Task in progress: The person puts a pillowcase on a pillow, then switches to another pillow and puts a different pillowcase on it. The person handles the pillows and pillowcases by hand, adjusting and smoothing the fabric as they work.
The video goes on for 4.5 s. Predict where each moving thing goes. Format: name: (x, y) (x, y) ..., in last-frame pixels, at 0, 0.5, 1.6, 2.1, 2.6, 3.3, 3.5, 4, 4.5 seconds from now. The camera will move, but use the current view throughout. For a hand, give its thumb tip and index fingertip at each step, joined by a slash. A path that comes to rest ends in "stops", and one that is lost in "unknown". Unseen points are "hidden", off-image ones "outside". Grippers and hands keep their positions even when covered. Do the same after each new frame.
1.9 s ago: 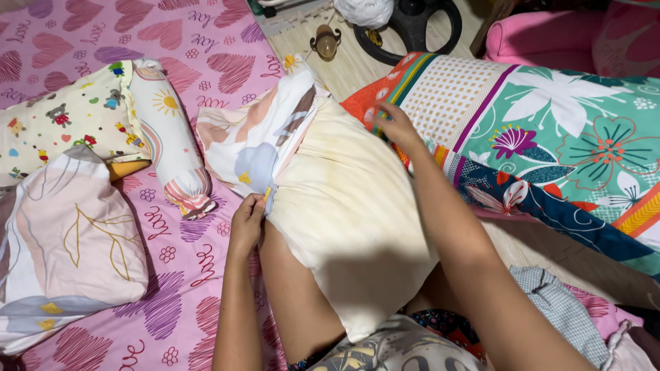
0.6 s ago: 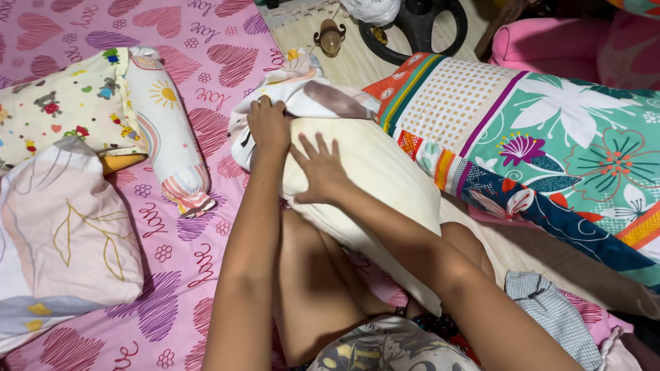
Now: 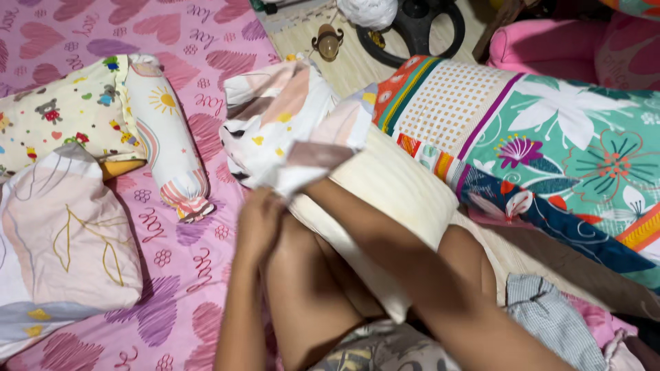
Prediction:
cream pillow: (387, 201) (378, 216) (368, 208) (390, 198) (359, 163) (325, 199) (325, 221) (334, 252) (338, 233)
white pillowcase with pastel abstract print: (289, 124) (301, 132) (280, 140) (282, 131) (416, 33) (274, 87) (282, 93) (302, 139) (328, 121)
left hand: (279, 198)/(275, 191) (324, 196)/(294, 188) (298, 219)/(273, 187) (322, 184)/(316, 166) (290, 132)/(292, 110) (270, 115)/(262, 109) (286, 129)/(292, 126) (245, 213)/(244, 208) (294, 176)/(294, 167)
right hand: (274, 174)/(271, 155) (387, 134)/(393, 130) (340, 171)/(350, 146) (348, 144)/(351, 135) (392, 104)/(391, 105) (342, 111)/(347, 104) (308, 103)/(310, 93) (387, 189)/(394, 183) (354, 175)/(358, 172)

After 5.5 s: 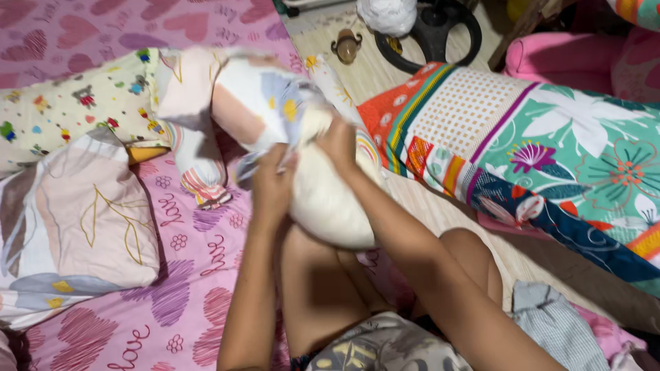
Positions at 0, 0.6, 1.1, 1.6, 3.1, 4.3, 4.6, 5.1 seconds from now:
cream pillow: (330, 196) (328, 208) (314, 205) (315, 212) (310, 251) (320, 238) (316, 240) (305, 238)
white pillowcase with pastel abstract print: (253, 103) (252, 121) (244, 122) (232, 138) (223, 140) (242, 126) (291, 119) (268, 128)
left hand: (294, 155)/(290, 147) (197, 188)/(202, 203) (234, 179)/(233, 180) (238, 191)/(240, 206) (298, 163)/(295, 165) (285, 160)/(274, 163) (266, 151)/(260, 146) (222, 167)/(219, 155)
right hand: (309, 131)/(318, 112) (256, 230)/(248, 186) (253, 193)/(257, 163) (325, 110)/(323, 118) (278, 132)/(276, 119) (312, 147)/(303, 138) (301, 165)/(310, 167) (311, 141)/(323, 149)

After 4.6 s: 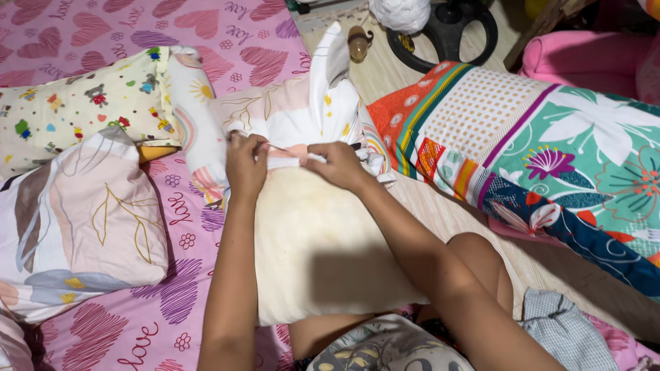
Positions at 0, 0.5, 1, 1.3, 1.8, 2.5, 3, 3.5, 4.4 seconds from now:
cream pillow: (320, 237) (309, 234) (313, 241) (316, 231) (319, 236) (313, 225) (324, 205) (335, 211) (378, 146)
white pillowcase with pastel abstract print: (294, 113) (271, 122) (295, 118) (288, 118) (281, 113) (279, 118) (262, 117) (247, 140) (179, 71)
left hand: (268, 147)/(263, 141) (225, 162)/(221, 150) (237, 151)/(242, 152) (249, 172)/(251, 179) (262, 176)/(246, 163) (233, 177)/(235, 160) (277, 166)/(275, 158) (274, 213)/(256, 202) (276, 185)/(273, 174)
right hand: (305, 160)/(314, 162) (315, 135)/(326, 144) (262, 197)/(259, 140) (282, 170)/(282, 142) (281, 153)/(281, 144) (274, 169)/(272, 129) (274, 114)/(276, 108) (349, 124)/(361, 128) (243, 143)/(216, 111)

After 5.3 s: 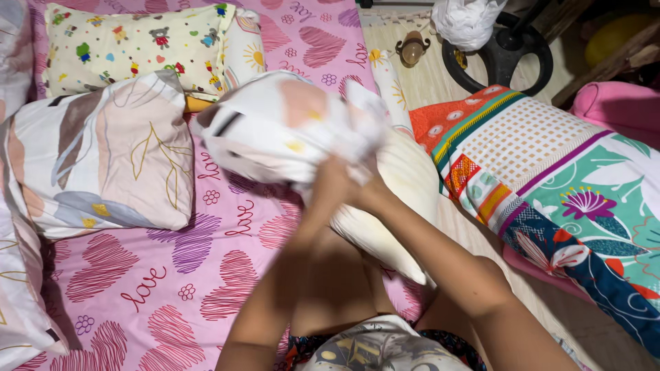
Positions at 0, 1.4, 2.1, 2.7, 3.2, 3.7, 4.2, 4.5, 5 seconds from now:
cream pillow: (392, 196) (334, 197) (315, 211) (315, 205) (320, 204) (324, 203) (327, 203) hidden hidden
white pillowcase with pastel abstract print: (289, 124) (335, 98) (335, 117) (320, 115) (336, 96) (298, 122) (311, 121) (305, 119) (325, 115)
left hand: (349, 166)/(350, 161) (277, 185)/(266, 148) (399, 170)/(398, 165) (248, 160)/(250, 144) (335, 198)/(348, 185) (260, 220)/(263, 202) (302, 234)/(307, 233) (361, 172)/(375, 165) (336, 141)/(354, 128)
right hand: (326, 200)/(330, 161) (387, 170)/(404, 139) (374, 159)/(380, 147) (361, 193)/(375, 162) (341, 148)/(347, 123) (363, 159)/(340, 148) (424, 169)/(397, 155) (434, 161)/(402, 143) (424, 156)/(400, 146)

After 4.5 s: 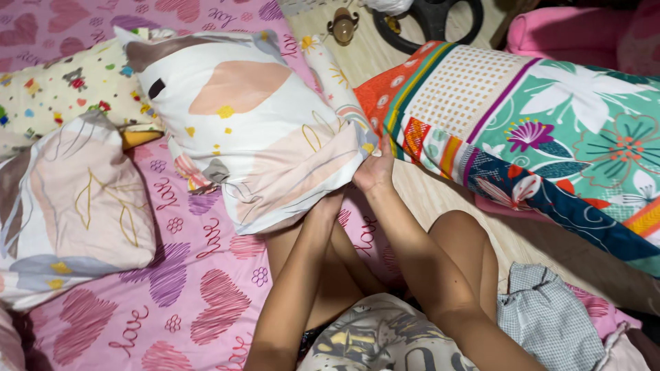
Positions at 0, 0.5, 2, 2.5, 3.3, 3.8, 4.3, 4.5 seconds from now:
cream pillow: hidden hidden (279, 120) (286, 146) (275, 130) (322, 155) (342, 183) (359, 189)
white pillowcase with pastel abstract print: (253, 124) (270, 115) (244, 79) (256, 122) (262, 139) (274, 151) (281, 154) (283, 157)
left hand: (322, 161)/(335, 151) (285, 138)/(300, 121) (396, 148)/(389, 147) (312, 192)/(297, 181) (247, 119)/(244, 117) (218, 193)/(226, 179) (301, 233)/(304, 212) (355, 235)/(349, 192)
right hand: (388, 134)/(354, 124) (379, 131)/(354, 127) (315, 157)/(310, 153) (349, 173)/(342, 160) (280, 126)/(283, 106) (376, 148)/(376, 137) (385, 195)/(380, 176) (378, 213)/(382, 202)

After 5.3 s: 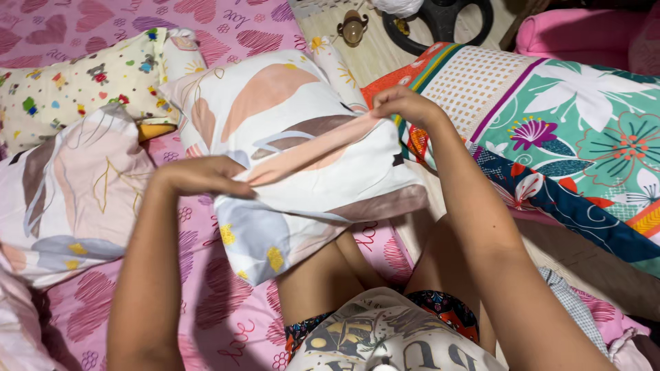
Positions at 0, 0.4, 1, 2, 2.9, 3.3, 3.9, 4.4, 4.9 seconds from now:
white pillowcase with pastel abstract print: (294, 155) (291, 154) (295, 157) (298, 137) (268, 103) (269, 99) (271, 109) (40, 76) (0, 123)
left hand: (247, 191)/(245, 197) (240, 145)/(248, 148) (250, 269)/(252, 263) (265, 155)/(240, 133) (257, 104)/(232, 82) (271, 117)/(247, 90) (187, 142)/(204, 146) outside (208, 156)/(203, 153)
right hand: (375, 112)/(384, 115) (343, 92)/(348, 93) (421, 182)/(412, 167) (354, 66)/(345, 67) outside (266, 68)/(274, 41) (375, 104)/(366, 114) outside (274, 135)/(272, 124)

